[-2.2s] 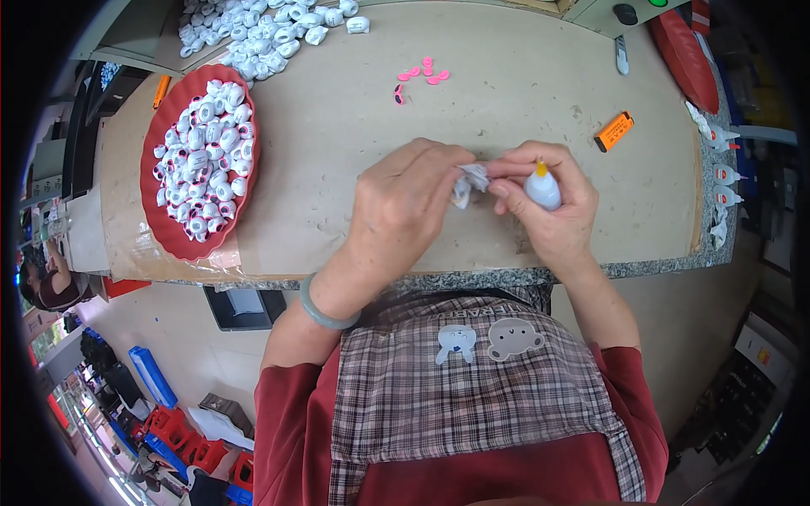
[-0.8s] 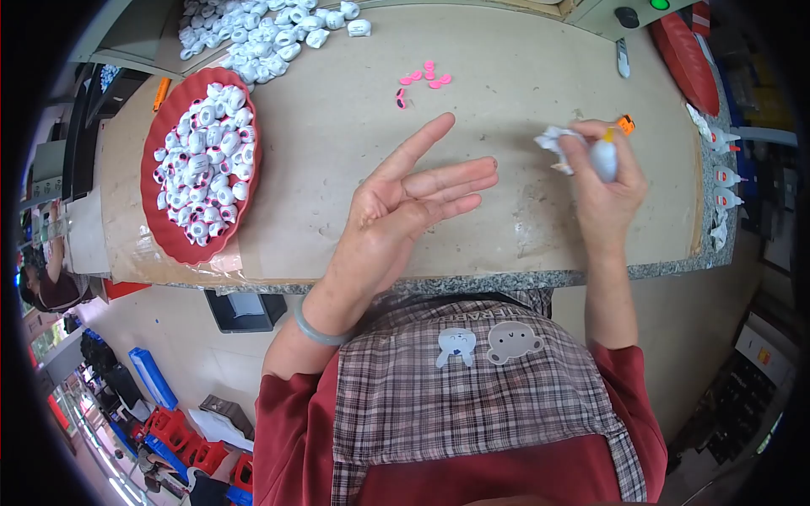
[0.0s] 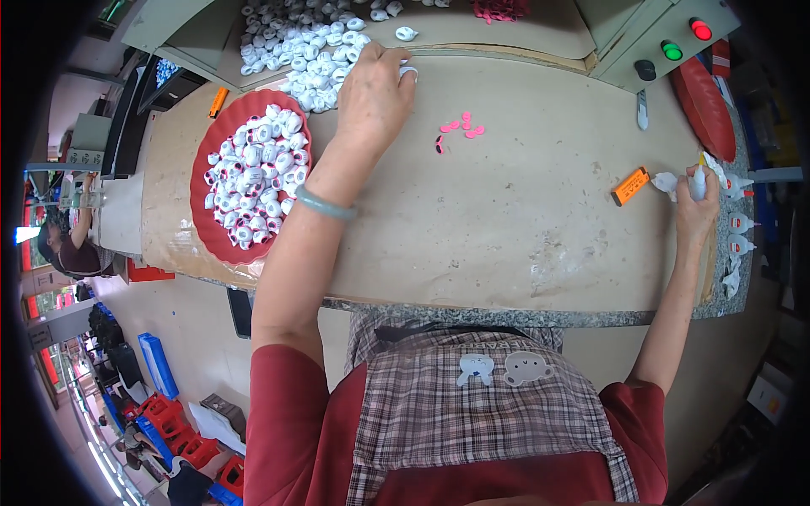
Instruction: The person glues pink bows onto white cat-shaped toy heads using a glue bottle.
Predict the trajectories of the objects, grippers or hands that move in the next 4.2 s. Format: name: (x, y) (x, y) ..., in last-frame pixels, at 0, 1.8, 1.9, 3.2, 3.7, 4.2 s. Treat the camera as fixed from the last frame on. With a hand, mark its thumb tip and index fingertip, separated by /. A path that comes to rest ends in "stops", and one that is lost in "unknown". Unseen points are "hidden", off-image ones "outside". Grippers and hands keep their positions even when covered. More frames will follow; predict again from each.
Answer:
glue bottle with yellow nozzle: (699, 182) (691, 204) (688, 198) (640, 196) (592, 223) (698, 211)
crumpled white tissue: (666, 183) (649, 189) (649, 189) (507, 179) (545, 235) (661, 202)
white cat toy head: (408, 73) (470, 211) (469, 211) (529, 229) (516, 221) (510, 226)
left hand: (409, 74)/(403, 60) (448, 218)/(466, 190) (448, 218)/(466, 192) (521, 238)/(535, 222) (491, 218)/(524, 198) (488, 231)/(511, 200)
right hand: (686, 176)/(691, 173) (677, 187)/(681, 181) (670, 182)/(674, 176) (620, 196)/(620, 171) (560, 228)/(558, 219) (679, 202)/(688, 194)

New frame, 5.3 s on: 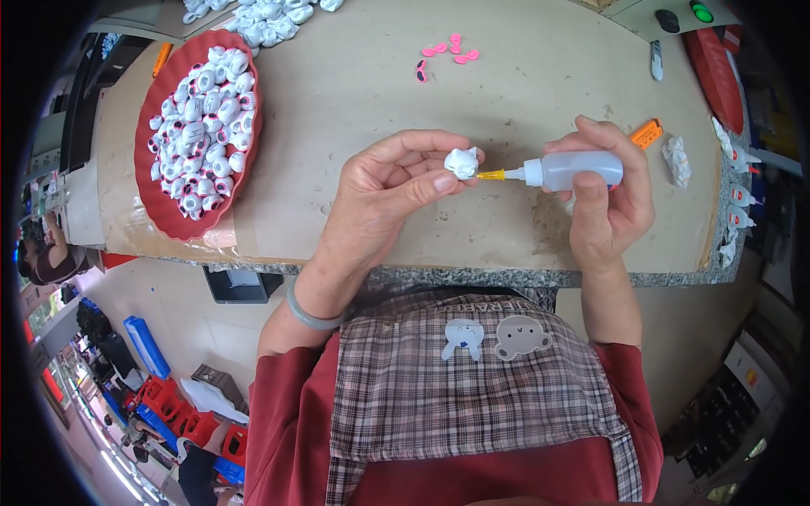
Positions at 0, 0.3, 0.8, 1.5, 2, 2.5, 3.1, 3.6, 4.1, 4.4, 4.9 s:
glue bottle with yellow nozzle: (570, 170) (569, 176) (570, 175) (570, 173) (564, 174) (579, 170) (573, 170) (573, 170) (571, 171) (566, 169) (584, 101)

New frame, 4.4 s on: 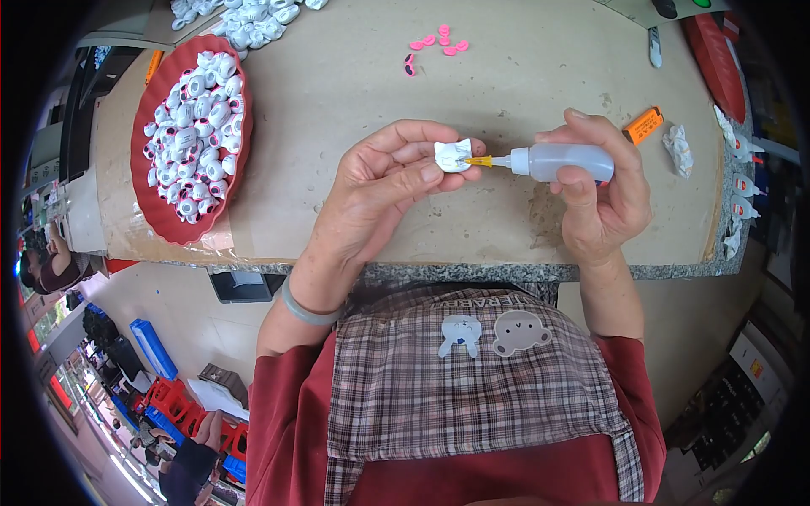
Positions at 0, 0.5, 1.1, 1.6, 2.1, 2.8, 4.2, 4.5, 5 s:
glue bottle with yellow nozzle: (559, 162) (578, 90) (469, 48) (539, 101) (516, 147) (508, 165) (511, 174) (519, 158) (514, 160)
white cat toy head: (453, 156) (439, 156) (427, 159) (423, 148) (445, 159) (443, 160) (444, 163) (223, 123) hidden
pink glasses-shaped bow: (456, 48) (456, 48) (463, 81) (470, 118) (453, 168) (450, 169) (443, 175) hidden hidden
left hand: (439, 164)/(456, 133) (425, 168)/(440, 133) (411, 170)/(425, 138) (410, 159)/(425, 127) (438, 171)/(448, 136) (445, 173)/(449, 142) (435, 179)/(438, 146) (239, 139)/(228, 118) (273, 7)/outside
right hand: (553, 169)/(573, 117) (551, 101)/(562, 66) (459, 53)/(467, 37) (491, 116)/(489, 107) (468, 170)/(474, 143) (461, 169)/(486, 141) (452, 179)/(456, 151) (466, 181)/(459, 128) (470, 176)/(466, 143)

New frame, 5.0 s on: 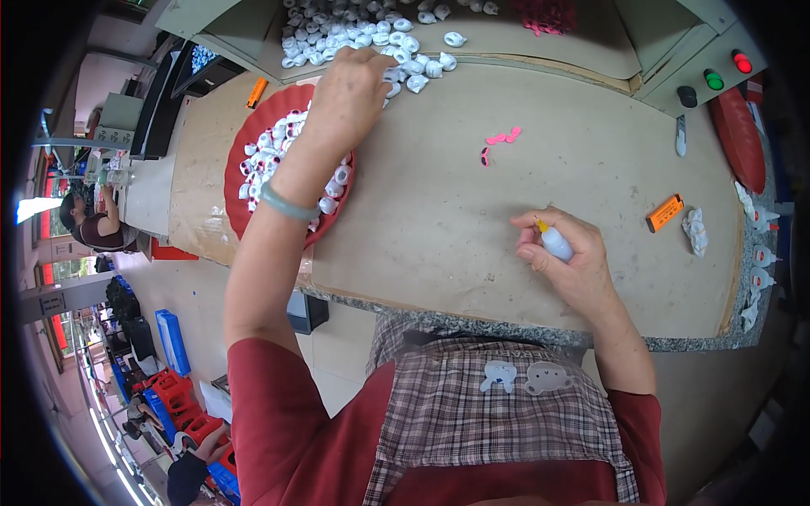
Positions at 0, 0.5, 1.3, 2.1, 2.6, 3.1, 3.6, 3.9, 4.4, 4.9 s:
glue bottle with yellow nozzle: (554, 242) (573, 236) (594, 217) (583, 235) (584, 234) (585, 234) (578, 234) (591, 233) stops
white cat toy head: hidden (443, 118) (504, 221) stops
left hand: (382, 81)/(391, 61) (447, 125)/(443, 106) (493, 228)/(507, 199) (496, 234)/(506, 206) (498, 237)/(509, 211) (494, 232)/(503, 205) (499, 235)/(508, 209) (492, 231)/(506, 207) stops
right hand: (520, 251)/(520, 225) (550, 237)/(554, 208) (588, 220)/(601, 180) (582, 238)/(595, 195) (580, 236)/(596, 195) (583, 236)/(597, 194) (572, 239)/(591, 197) (597, 235)/(607, 190) (585, 235)/(601, 195) (586, 239)/(602, 199)

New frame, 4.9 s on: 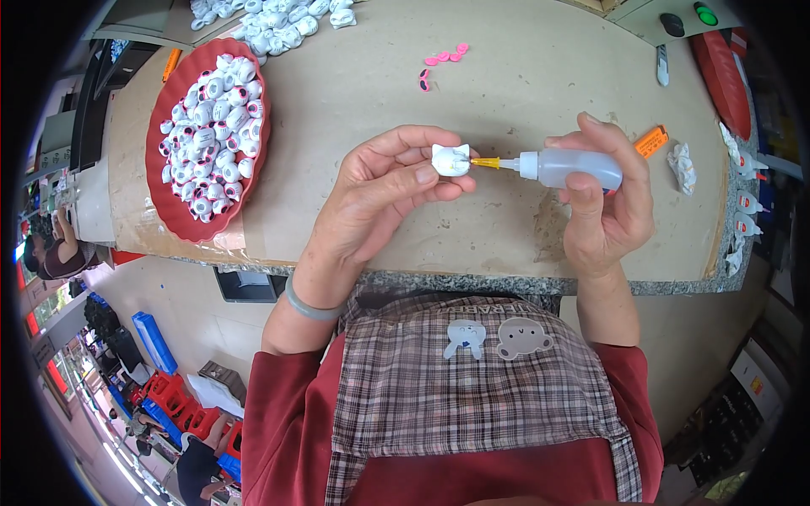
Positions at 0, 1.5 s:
glue bottle with yellow nozzle: (568, 168) (584, 131)
right hand: (566, 173)/(584, 122) (572, 145)/(587, 99)

